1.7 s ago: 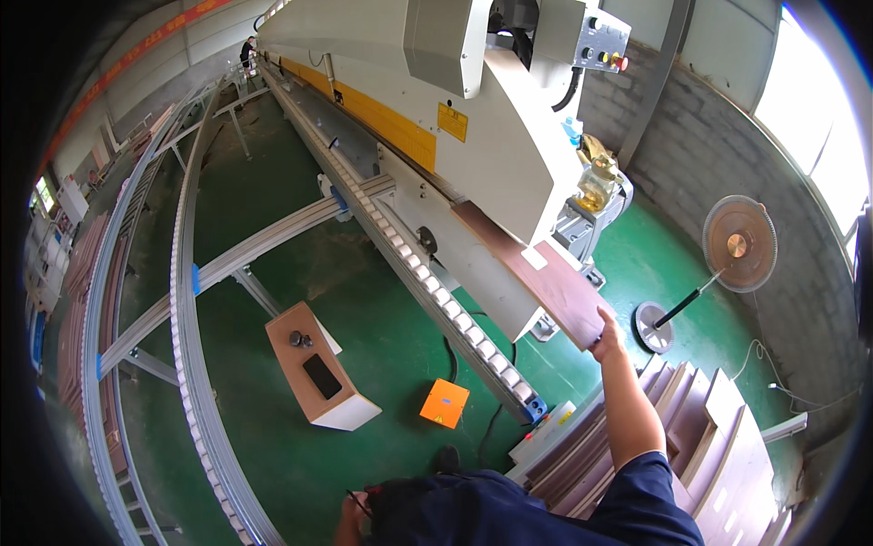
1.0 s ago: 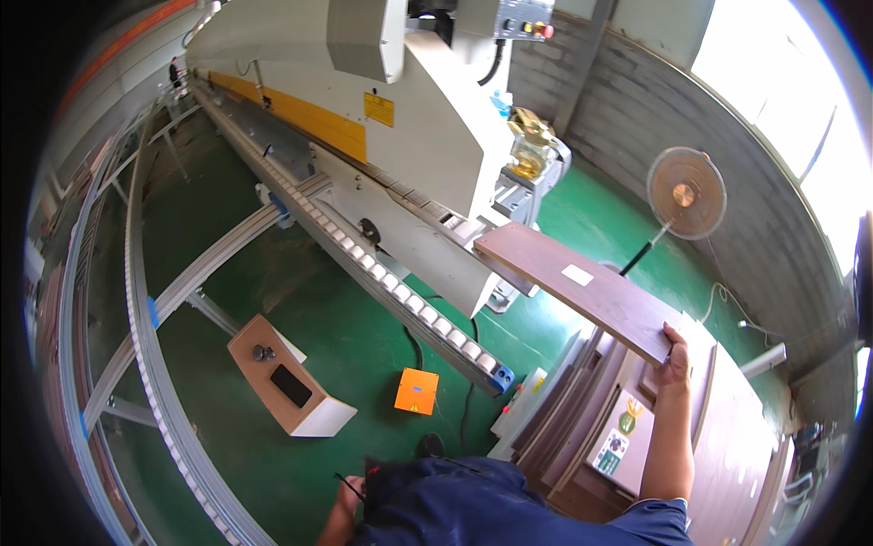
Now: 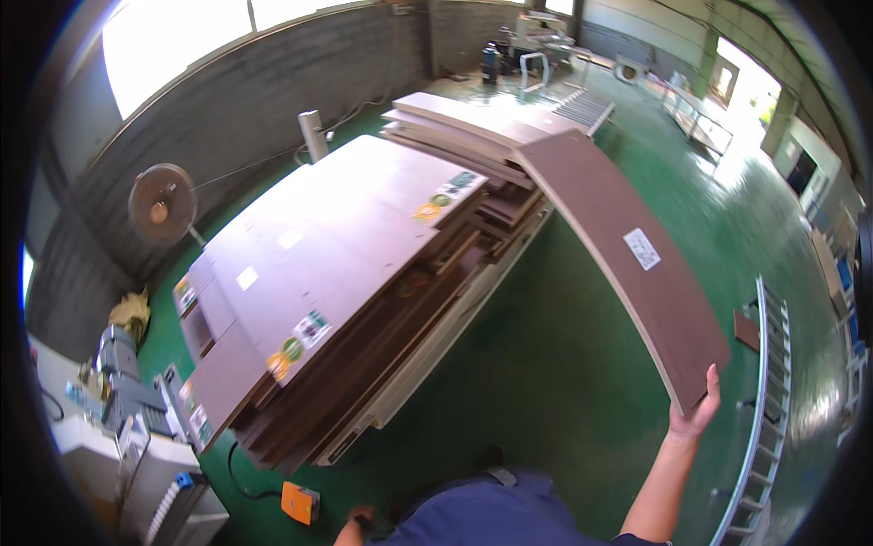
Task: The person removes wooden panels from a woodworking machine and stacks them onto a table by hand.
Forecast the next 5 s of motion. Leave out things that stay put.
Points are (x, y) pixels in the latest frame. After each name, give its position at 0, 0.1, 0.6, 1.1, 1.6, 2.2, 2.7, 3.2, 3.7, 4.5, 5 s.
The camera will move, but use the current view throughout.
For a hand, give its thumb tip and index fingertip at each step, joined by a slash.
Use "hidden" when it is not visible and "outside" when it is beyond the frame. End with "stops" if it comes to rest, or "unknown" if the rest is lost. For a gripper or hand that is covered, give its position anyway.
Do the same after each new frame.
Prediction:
brown wooden panel with white label: (633, 253) (676, 261) (686, 243) (601, 123) (545, 111) (533, 131) stops
left hand: (376, 509)/(375, 507) (402, 483)/(399, 481) (456, 397)/(451, 398) (490, 320)/(490, 325) (566, 290)/(568, 297) (584, 272)/(584, 281) (605, 275)/(605, 281) (600, 274)/(601, 279) (612, 346)/(617, 344) (578, 446)/(578, 444) (476, 531)/(476, 526)
right hand: (715, 369)/(704, 347) (729, 372)/(724, 355) (724, 311)/(721, 306) (647, 159)/(644, 159) (573, 133)/(572, 132) (561, 159)/(563, 162) (539, 150)/(541, 144) (536, 152)/(537, 145) (516, 79)/(506, 77) (215, 340)/(214, 341) (158, 378)/(174, 367)

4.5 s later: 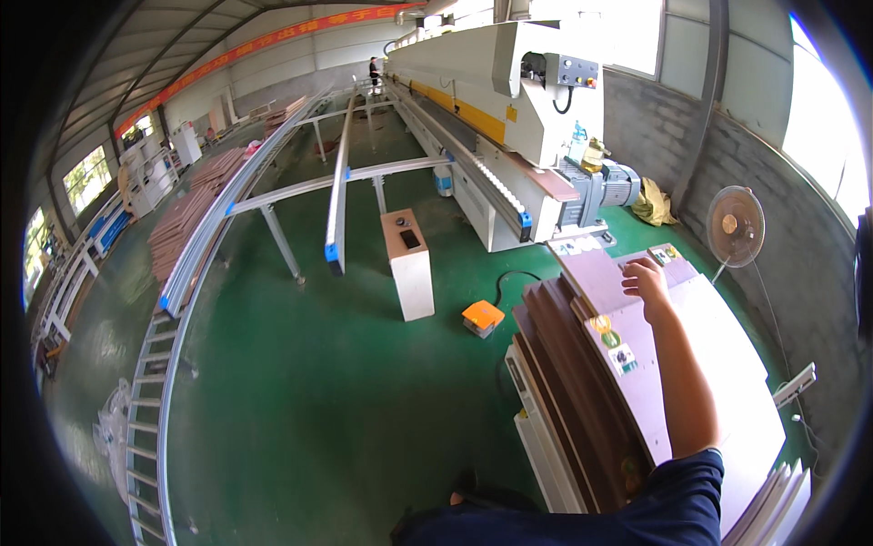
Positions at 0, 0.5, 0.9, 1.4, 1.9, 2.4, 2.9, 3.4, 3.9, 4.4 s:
brown wooden panel with white label: (551, 183) (551, 183) (553, 187) (559, 158) (594, 194) (678, 445) hidden hidden hidden hidden
left hand: (379, 539)/(381, 541) (383, 421)/(387, 425) (411, 337)/(411, 341) (497, 229)/(501, 235) (575, 200)/(575, 209) (568, 383)/(551, 388) (556, 524)/(551, 520) outside outside outside
right hand: (629, 267)/(628, 267) (600, 218)/(610, 237) (596, 233)/(596, 243) (627, 220)/(626, 224) (596, 266)/(618, 278) outside unknown

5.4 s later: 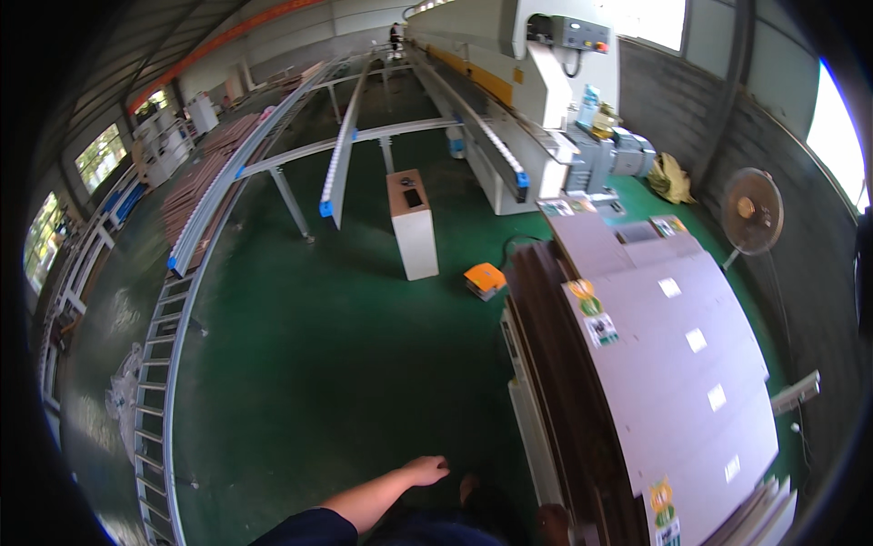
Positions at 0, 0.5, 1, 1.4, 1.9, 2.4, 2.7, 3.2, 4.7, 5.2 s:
narrow brown wooden panel with label: hidden hidden hidden hidden (552, 145) (576, 169) (591, 169) (575, 141) (357, 179) (382, 208)
left hand: (447, 472)/(444, 468) (351, 440)/(353, 447) (383, 316)/(385, 322) (389, 334)/(389, 335) (381, 313)/(379, 311) (381, 345)/(381, 342) (396, 324)/(394, 324) (447, 211)/(451, 219) (363, 171)/(364, 170) (378, 207)/(376, 211)
right hand: (544, 509)/(542, 509) (432, 258)/(430, 258) (567, 169)/(565, 173) (611, 188)/(609, 203) (597, 170)/(595, 186) (605, 195)/(606, 202) (638, 202)/(636, 206) (652, 187)/(653, 194) (607, 179)/(603, 183) (609, 191)/(606, 198)

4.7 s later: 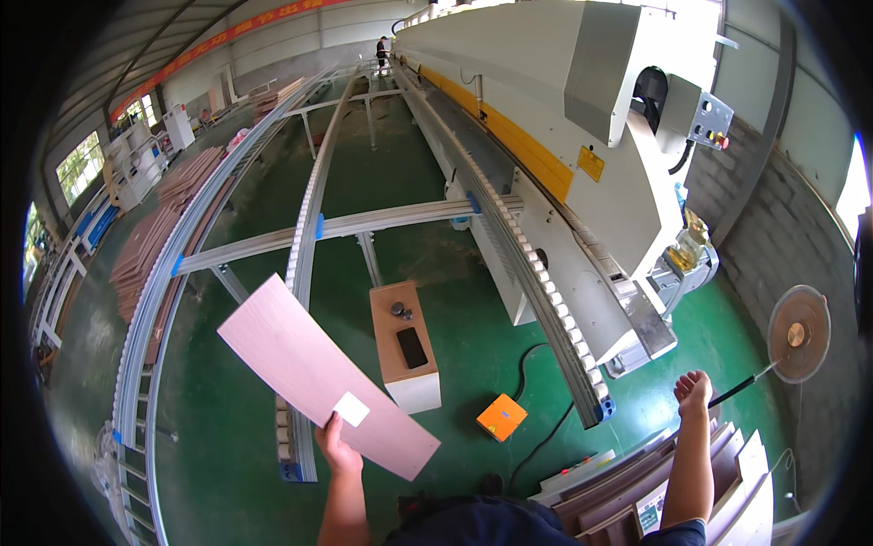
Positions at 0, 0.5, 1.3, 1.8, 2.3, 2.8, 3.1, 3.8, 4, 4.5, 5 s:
narrow brown wooden panel with label: (325, 379) (371, 410) (391, 475) (392, 474) (383, 473) (380, 468) (380, 468) (375, 468) (371, 467) (389, 446) (453, 492)
narrow brown wooden panel with drilled holes: hidden hidden hidden hidden hidden (604, 244) (604, 244) (647, 302) (647, 310) (729, 388) hidden
left hand: (334, 417)/(335, 401) (369, 444)/(365, 443) (383, 519)/(378, 511) (386, 515)/(383, 507) (385, 515)/(374, 506) (384, 499)/(377, 504) (382, 498)/(373, 501) (386, 506)/(374, 506) (388, 516)/(375, 503) (384, 474)/(376, 479) (442, 513)/(435, 500)
right hand: (698, 371)/(690, 373) (687, 368)/(681, 374) (682, 353)/(669, 359) (677, 346)/(663, 353) (675, 348)/(661, 356) (674, 349)/(663, 357) (672, 350)/(660, 357) (667, 337)/(660, 347) (669, 355)/(666, 359) (736, 440)/(732, 438) unknown

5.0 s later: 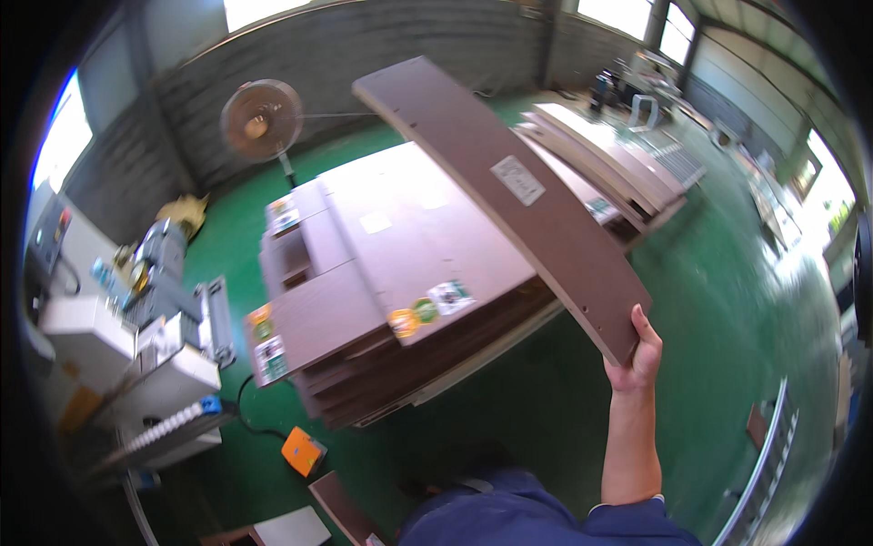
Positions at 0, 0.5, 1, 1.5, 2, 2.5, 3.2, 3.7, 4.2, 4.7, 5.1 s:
narrow brown wooden panel with label: (346, 513) (522, 419) (669, 289) (692, 214) (663, 180) (644, 170) (640, 167) (640, 167) (640, 167) (640, 167) hidden
narrow brown wooden panel with drilled holes: (516, 195) (754, 301) (750, 288) (738, 222) (690, 167) (652, 163) (646, 167) (646, 167) (646, 167) (646, 167) hidden
left hand: (362, 525)/(357, 528) (499, 454)/(480, 454) (650, 310)/(643, 308) (684, 219)/(681, 221) (652, 177)/(649, 183) (635, 172)/(633, 179) (639, 187)/(628, 185) (640, 188)/(630, 186) (636, 185)/(630, 182) (664, 190)/(655, 187) (678, 300)/(675, 306)
right hand: (642, 307)/(625, 292) (760, 386)/(758, 377) (763, 346)/(760, 344) (751, 265)/(750, 265) (705, 195)/(704, 194) (674, 185)/(672, 186) (649, 177)/(648, 174) (645, 173)/(645, 170) (645, 179)/(643, 171) (661, 180)/(660, 174) (685, 252)/(681, 254)

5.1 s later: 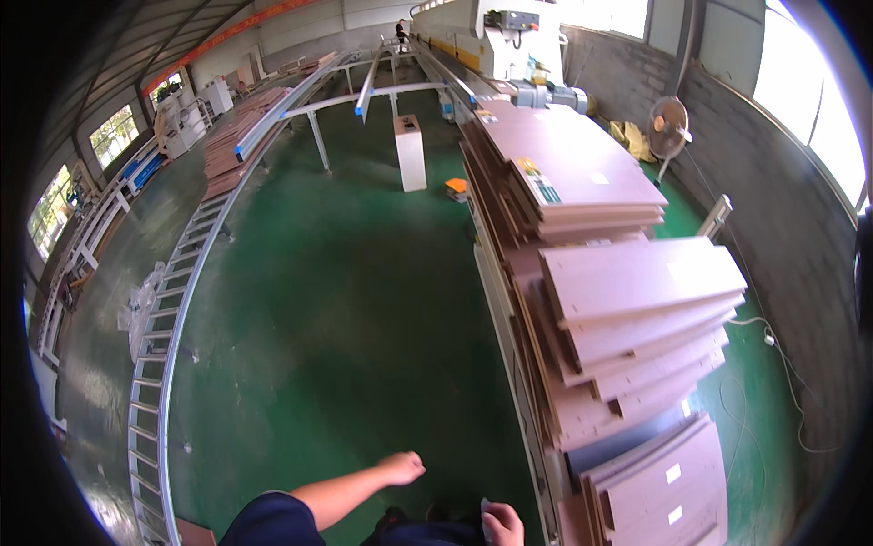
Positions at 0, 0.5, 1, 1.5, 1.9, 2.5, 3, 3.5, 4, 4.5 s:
short brown wooden panel with corner holes: hidden (493, 86) (493, 86) (493, 86) (501, 96) (481, 74) (439, 77) (408, 98) stops
left hand: (422, 468)/(418, 468) (321, 402)/(322, 406) (343, 255)/(343, 259) (371, 175)/(373, 176) (367, 196)/(367, 197) (449, 93)/(454, 97) (437, 84)/(443, 86) (404, 95)/(408, 96) stops
right hand: (483, 509)/(484, 501) (414, 232)/(413, 231) (437, 111)/(437, 111) (507, 87)/(507, 91) (515, 104)/(518, 110) (491, 89)/(498, 92) (444, 87)/(453, 91) (451, 90)/(451, 91) (480, 92)/(479, 94) (486, 104)/(484, 105)

